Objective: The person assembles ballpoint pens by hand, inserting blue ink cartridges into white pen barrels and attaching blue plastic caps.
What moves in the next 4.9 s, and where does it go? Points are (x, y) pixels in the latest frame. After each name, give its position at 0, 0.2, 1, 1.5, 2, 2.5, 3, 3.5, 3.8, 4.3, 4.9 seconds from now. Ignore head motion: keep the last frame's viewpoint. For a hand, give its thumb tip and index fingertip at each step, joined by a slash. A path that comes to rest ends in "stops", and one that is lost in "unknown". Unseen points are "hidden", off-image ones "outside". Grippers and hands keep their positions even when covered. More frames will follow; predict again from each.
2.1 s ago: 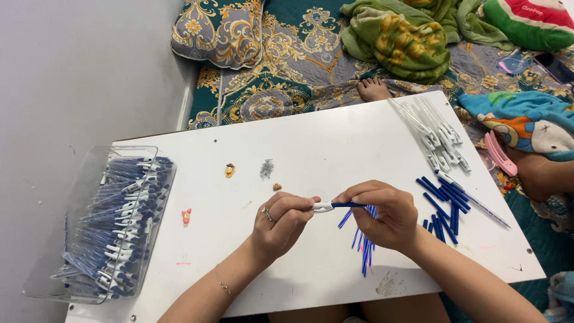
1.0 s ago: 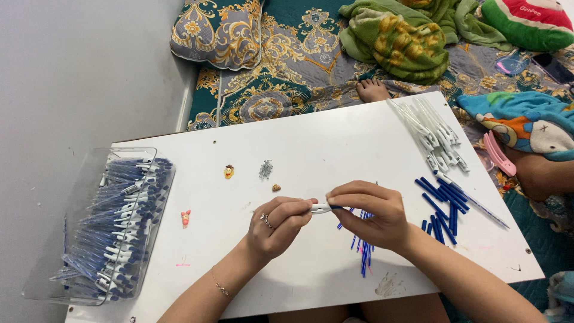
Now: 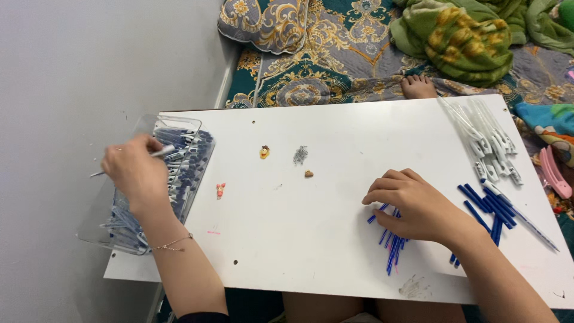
white and clear pen barrel: (135, 161) (167, 158) hidden hidden hidden hidden hidden hidden hidden hidden hidden
blue ink cartridge: hidden hidden hidden hidden (369, 215) (384, 172) (384, 174) (368, 186) (358, 177) (329, 157) (325, 164)
white and clear pen barrel: hidden hidden hidden hidden hidden hidden hidden hidden hidden (485, 119) (372, 190)
left hand: (145, 159)/(159, 147) (161, 171)/(171, 155) (293, 162)/(301, 159) (291, 160)/(306, 150) (306, 157)/(322, 148) (345, 193)/(354, 178) (348, 197)/(358, 183) (351, 202)/(363, 189) (350, 197)/(359, 187) (341, 177)/(346, 171) (344, 179)/(348, 172)
right hand: (375, 213)/(365, 207) (376, 219)/(366, 213) (373, 217)/(372, 216) (375, 217)/(372, 216) (369, 215)/(371, 214) (405, 168)/(405, 164) (402, 169)/(402, 164) (370, 188)/(368, 178) (461, 139)/(476, 122) (470, 114)/(483, 116) (356, 189)/(357, 178)

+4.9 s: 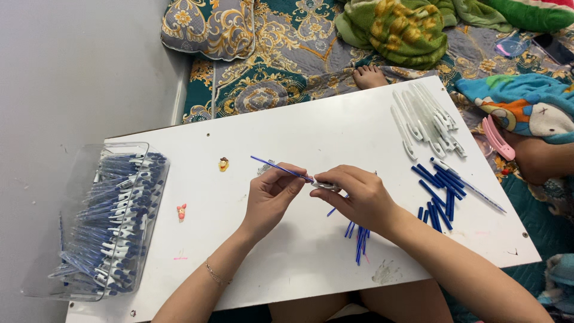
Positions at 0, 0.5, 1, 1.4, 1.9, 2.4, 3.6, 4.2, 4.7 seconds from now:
white and clear pen barrel: (330, 188) (327, 182) (300, 164) (307, 167) (312, 175) (309, 182) (314, 180) stops
blue plastic cap: hidden hidden hidden hidden (415, 169) (392, 139) (352, 160) stops
left hand: (302, 181)/(306, 173) (327, 209)/(326, 176) (298, 178)/(304, 171) (300, 179)/(306, 167) (305, 184)/(313, 174) (306, 187)/(318, 178) stops
right hand: (315, 188)/(314, 178) (327, 185)/(325, 179) (336, 211)/(330, 204) (363, 180)/(355, 176) (418, 174)/(423, 169) (395, 140)/(396, 136) (365, 156)/(357, 150) (362, 157)/(356, 150) (359, 158)/(356, 152)

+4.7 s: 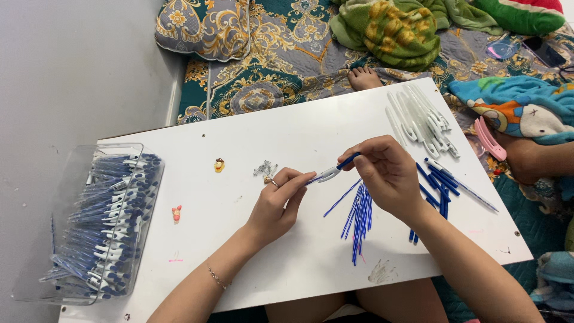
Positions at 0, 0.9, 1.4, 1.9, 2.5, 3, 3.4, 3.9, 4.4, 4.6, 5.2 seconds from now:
white and clear pen barrel: (313, 179) (315, 181) (315, 181) (312, 179) (312, 178) (88, 167) (104, 167) hidden hidden hidden hidden
blue ink cartridge: (343, 197) (343, 197) (343, 197) (343, 197) (343, 197) (343, 197) (339, 207) (327, 190) (327, 171) (336, 170) (340, 167)
left hand: (302, 187)/(316, 175) (302, 190)/(317, 177) (301, 189)/(315, 176) (300, 187)/(311, 175) (297, 185)/(310, 174) (90, 180)/(103, 159) (116, 176)/(119, 157) (264, 177)/(265, 175) (271, 160)/(279, 158) (286, 170)/(291, 165) (288, 172)/(291, 167)
right hand: (355, 158)/(352, 152) (362, 159)/(356, 155) (350, 167)/(343, 162) (347, 166)/(344, 163) (350, 165)/(340, 163) (332, 209)/(320, 205) (332, 216)/(330, 215) (328, 190)/(327, 192) (329, 178)/(323, 171) (345, 167)/(343, 157) (353, 165)/(359, 161)

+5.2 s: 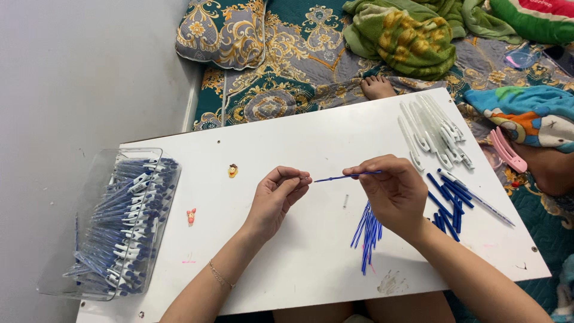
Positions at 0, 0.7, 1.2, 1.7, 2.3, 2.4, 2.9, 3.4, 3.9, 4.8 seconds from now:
blue ink cartridge: (348, 176) (335, 191) (310, 178) (279, 164) (280, 167) (283, 169) (289, 168) hidden hidden hidden
white and clear pen barrel: (410, 144) (410, 144) (402, 146) (355, 214) (348, 214) (348, 217) (340, 218) (304, 204) (315, 201) (304, 200)
blue plastic cap: hidden hidden hidden hidden hidden hidden hidden hidden (405, 202) (330, 196)
left hand: (298, 180)/(300, 175) (330, 209)/(330, 200) (322, 199)/(326, 193) (290, 174)/(297, 168) (292, 178)/(298, 171) (295, 180)/(301, 173) (301, 184)/(313, 179) (299, 189)/(307, 182) (318, 206)/(331, 188) (319, 202)/(315, 196)
right hand: (360, 174)/(366, 171) (338, 190)/(339, 181) (401, 159)/(411, 151) (339, 206)/(341, 206) (337, 206)/(341, 211) (336, 207)/(339, 214) (330, 211)/(336, 216) (426, 217)/(440, 225) (404, 205)/(415, 209) (350, 191)/(343, 195)

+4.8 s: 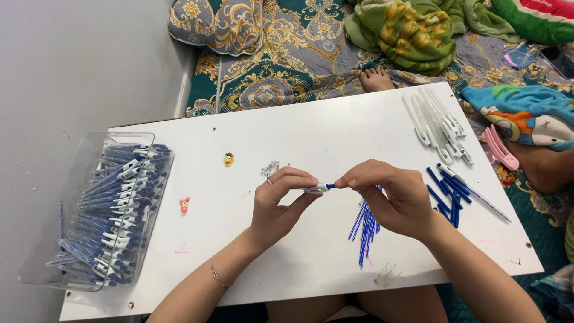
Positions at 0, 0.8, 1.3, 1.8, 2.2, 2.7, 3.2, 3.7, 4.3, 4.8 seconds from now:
white and clear pen barrel: (307, 189) (309, 189) (310, 191) (307, 192) (307, 193) (307, 192) (310, 187) (297, 182) (118, 162) hidden
left hand: (321, 192)/(317, 186) (315, 190)/(319, 184) (315, 190)/(319, 185) (316, 192)/(308, 180) (313, 191)/(308, 182) (312, 188)/(304, 183) (312, 189)/(316, 187) (306, 184)/(305, 177) (111, 183)/(124, 161) (118, 174)/(129, 145)
right hand: (355, 181)/(348, 186) (339, 182)/(326, 179) (334, 188)/(319, 183) (341, 181)/(327, 178) (339, 183)/(327, 179) (333, 188)/(322, 181) (338, 182)/(335, 180) (336, 185)/(330, 173) (368, 219)/(346, 220) (359, 219)/(359, 224)

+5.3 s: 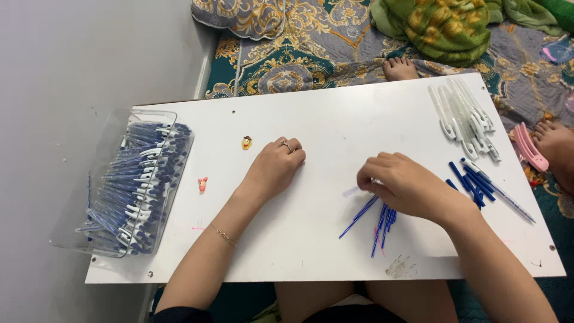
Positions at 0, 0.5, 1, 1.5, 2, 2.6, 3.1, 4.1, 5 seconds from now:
blue ink cartridge: (360, 188) (375, 155) (364, 166) (332, 154) (300, 142) (303, 147) (307, 138) hidden hidden
white and clear pen barrel: hidden hidden hidden (443, 115) (397, 190) (369, 197) (342, 190) (327, 174) (325, 180)
blue plastic cap: hidden hidden hidden hidden hidden hidden hidden (382, 170) (357, 173)
left hand: (298, 160)/(300, 160) (333, 174)/(334, 172) (337, 182)/(341, 177) (336, 177)/(337, 174) (314, 153)/(318, 150) (319, 159)/(323, 157) (327, 168)/(336, 161) (333, 181)/(337, 165) (333, 177)/(335, 172)
right hand: (367, 187)/(364, 186) (376, 157)/(373, 152) (363, 169)/(362, 163) (438, 129)/(449, 126) (372, 175)/(377, 174) (345, 182)/(354, 187) (347, 176)/(343, 176) (383, 173)/(385, 146) (362, 174)/(363, 163)

